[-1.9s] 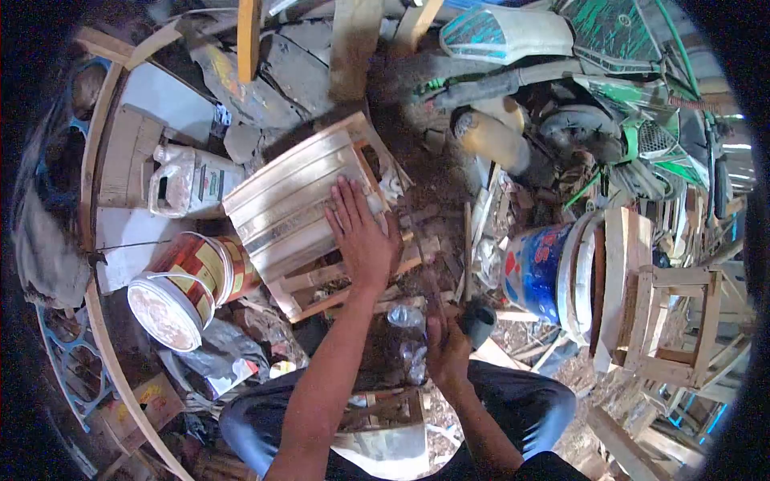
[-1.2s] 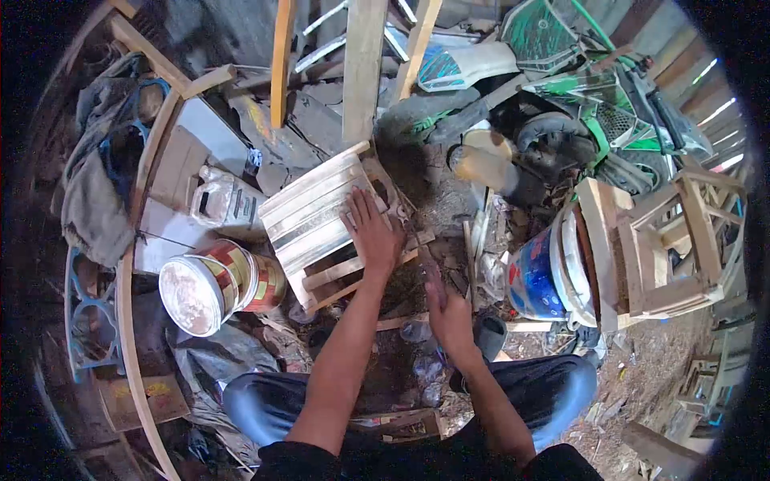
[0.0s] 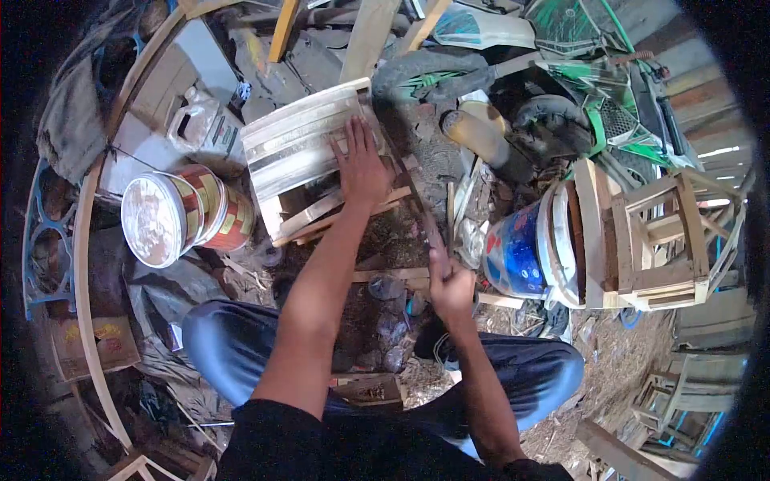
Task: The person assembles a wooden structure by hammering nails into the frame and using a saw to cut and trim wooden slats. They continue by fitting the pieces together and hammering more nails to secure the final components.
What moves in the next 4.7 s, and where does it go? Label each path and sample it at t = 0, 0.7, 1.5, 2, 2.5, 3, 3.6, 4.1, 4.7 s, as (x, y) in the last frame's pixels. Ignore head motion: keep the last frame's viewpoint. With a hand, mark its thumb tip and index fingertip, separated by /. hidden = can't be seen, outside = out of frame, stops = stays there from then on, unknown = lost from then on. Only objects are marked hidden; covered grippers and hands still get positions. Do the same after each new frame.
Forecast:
hand saw with wooden handle: (425, 216) (424, 245) (421, 247) (409, 214) (407, 195) (417, 232) (415, 192) (413, 225) (416, 213)
loose wooden slat: (331, 201) (331, 201) (331, 201) (331, 201) (331, 201) (331, 201) (331, 201) (305, 206) (350, 215)
left hand: (388, 161)/(364, 123) (390, 188)/(380, 157) (384, 157)/(377, 133) (378, 151)/(361, 126) (378, 157)/(364, 127) (380, 156)/(368, 126) (380, 153)/(372, 120) (364, 202)/(368, 178) (366, 172)/(367, 157)
right hand: (432, 261)/(434, 267) (446, 288)/(434, 315) (423, 290)/(426, 287) (413, 253)/(415, 262) (410, 236)/(412, 258) (428, 283)/(430, 287) (436, 219)/(438, 241) (430, 264)/(426, 278) (427, 256)/(426, 262)

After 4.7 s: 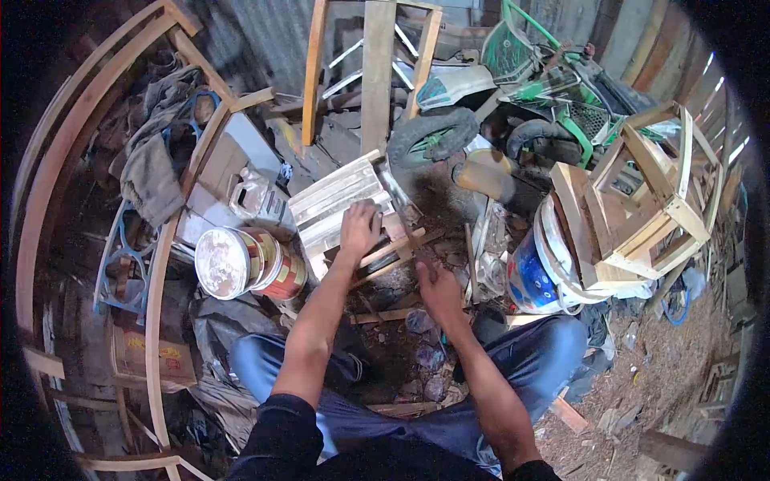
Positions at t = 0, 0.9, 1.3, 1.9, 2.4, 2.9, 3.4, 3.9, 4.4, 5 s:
hand saw with wooden handle: (411, 234) (384, 204) (392, 189) (405, 219) (380, 194) (408, 215) (404, 220) (380, 201) (392, 176) (412, 236)
loose wooden slat: (375, 254) (350, 242) stops
left hand: (380, 217)/(380, 206) (384, 201)/(367, 183) (387, 201)/(370, 185) unknown
right hand: (422, 263)/(429, 273) (397, 202)/(410, 217) (407, 198)/(427, 213) (415, 242)/(420, 256) (391, 198)/(408, 213) (425, 249)/(424, 266) (426, 234)/(438, 258) (392, 194)/(405, 216) (398, 182)/(415, 189) (416, 267)/(420, 273)

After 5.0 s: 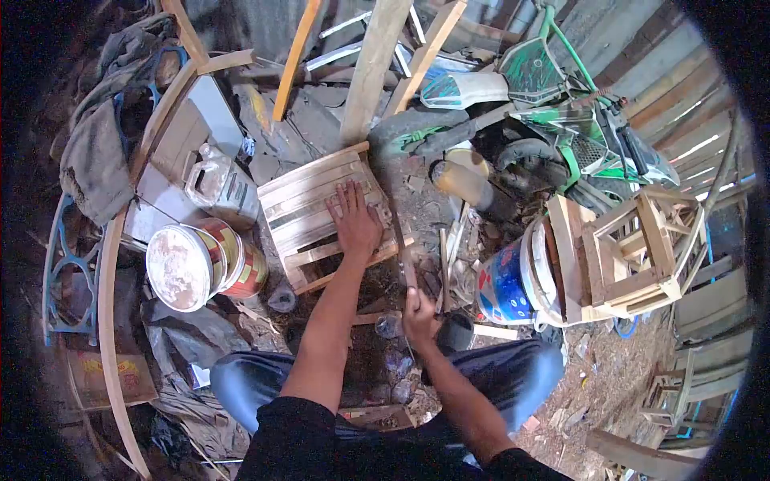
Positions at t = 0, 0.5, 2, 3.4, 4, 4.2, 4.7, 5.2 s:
hand saw with wooden handle: (404, 253) (423, 259) (402, 247) (398, 218) (392, 213) (399, 235) (406, 252) (417, 265)
loose wooden slat: (331, 249) (331, 249) (331, 249) (331, 249) (331, 249) (331, 249) (332, 246) (359, 263)
left hand: (369, 205)/(354, 182) (370, 206)/(355, 183) (373, 206)/(357, 183) (372, 208)/(355, 183) (373, 213)/(358, 188) (372, 206)/(357, 183) (371, 245)/(375, 228) (379, 257)/(385, 245)
right hand: (409, 289)/(408, 292) (446, 279)/(448, 294) (401, 284)/(404, 279) (416, 206)/(436, 235) (400, 217)/(410, 229) (411, 264)/(414, 263) (415, 286)/(412, 288) (427, 288)/(423, 282)

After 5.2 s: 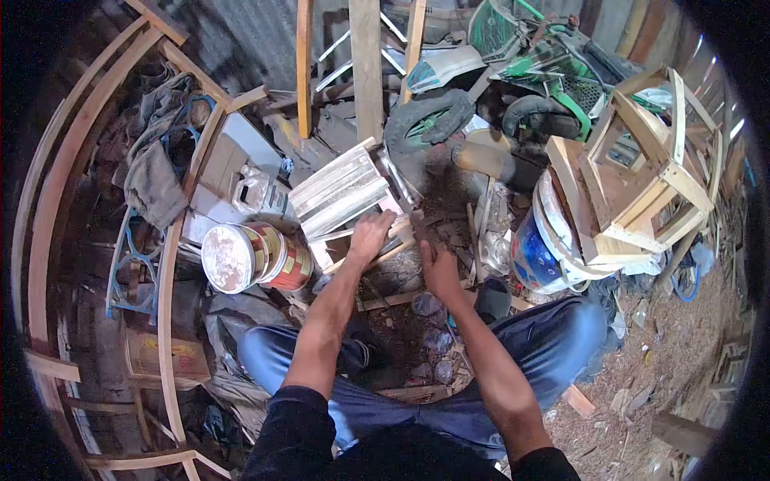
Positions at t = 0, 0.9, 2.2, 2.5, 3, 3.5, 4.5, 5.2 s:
hand saw with wooden handle: (415, 222) (415, 222) (416, 245) (412, 235) (414, 236) (419, 244) (419, 231) (438, 206)
loose wooden slat: (375, 236) (349, 250) (359, 244) (359, 248) (359, 251) (358, 249) (348, 250) (388, 232)
left hand: (390, 227)/(393, 215) (390, 226)/(383, 220) (400, 219)/(394, 215) (401, 218)/(396, 213) (402, 219)/(397, 216) (404, 219)/(398, 217) (391, 236)/(394, 221) (394, 231)/(396, 218)
right hand: (423, 241)/(428, 241) (433, 252)/(431, 261) (427, 277)/(434, 286) (424, 274)/(427, 277) (426, 263)/(433, 275) (427, 272)/(432, 278) (432, 260)/(434, 269) (457, 231)/(453, 244)

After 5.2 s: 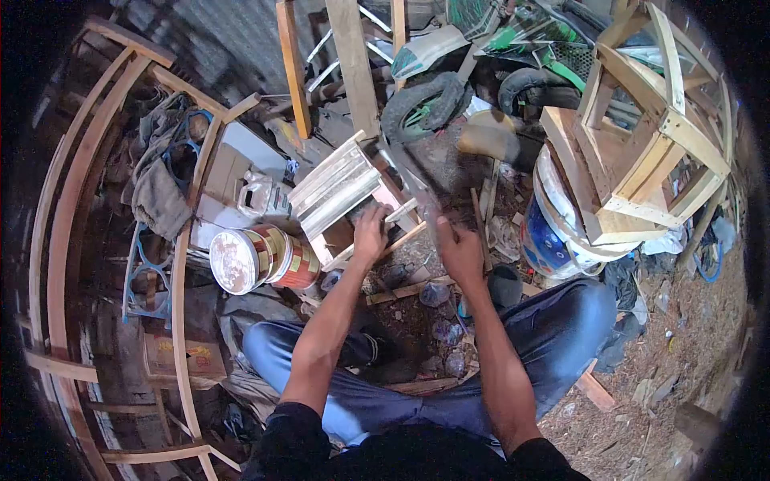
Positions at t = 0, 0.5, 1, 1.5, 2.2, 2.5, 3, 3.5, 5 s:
hand saw with wooden handle: (421, 192) (410, 198) (404, 201) (415, 222) (407, 220) (402, 219) (425, 236) (408, 212) (383, 217)
loose wooden slat: (383, 224) (369, 231) (349, 241) stops
left hand: (387, 222)/(388, 208) (379, 212)/(383, 203) (391, 218)/(386, 210) (391, 211)/(383, 207) (390, 209)/(383, 209) (387, 207)/(381, 207) (389, 208)/(384, 206) (391, 215)/(385, 210) (393, 218)/(391, 209)
right hand: (442, 217)/(444, 231) (430, 222)/(434, 237) (428, 232)/(436, 244) (425, 248)/(438, 255) (423, 259)/(432, 253) (417, 256)/(429, 250) (435, 274)/(446, 265) (432, 255)/(441, 249) (404, 252)/(408, 228)

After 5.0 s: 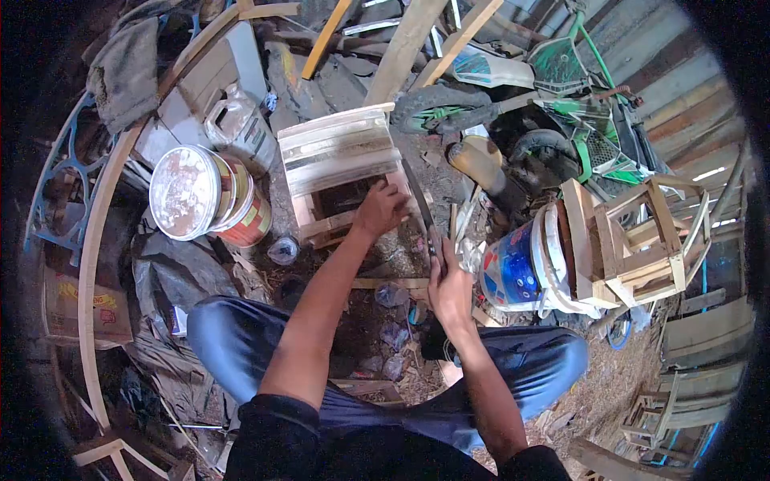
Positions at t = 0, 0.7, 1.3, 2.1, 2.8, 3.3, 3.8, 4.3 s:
hand saw with wooden handle: (425, 214) (445, 216) (481, 215) (469, 222) (443, 209) (435, 184) (423, 168) (432, 185)
loose wooden slat: (350, 218) (349, 214) (396, 205) (392, 204) (356, 210) stops
left hand: (405, 211)/(406, 201) (400, 208)/(403, 196) (411, 208)/(410, 196) (409, 204)/(410, 193) (396, 161)/(381, 139) (399, 166)/(382, 140) unknown
right hand: (439, 259)/(448, 236) (459, 265)/(476, 246) (493, 243)/(489, 247) (477, 248)/(476, 255) (463, 249)/(463, 256) (464, 221)/(467, 233) (442, 198)/(444, 213) (455, 211)/(460, 229)

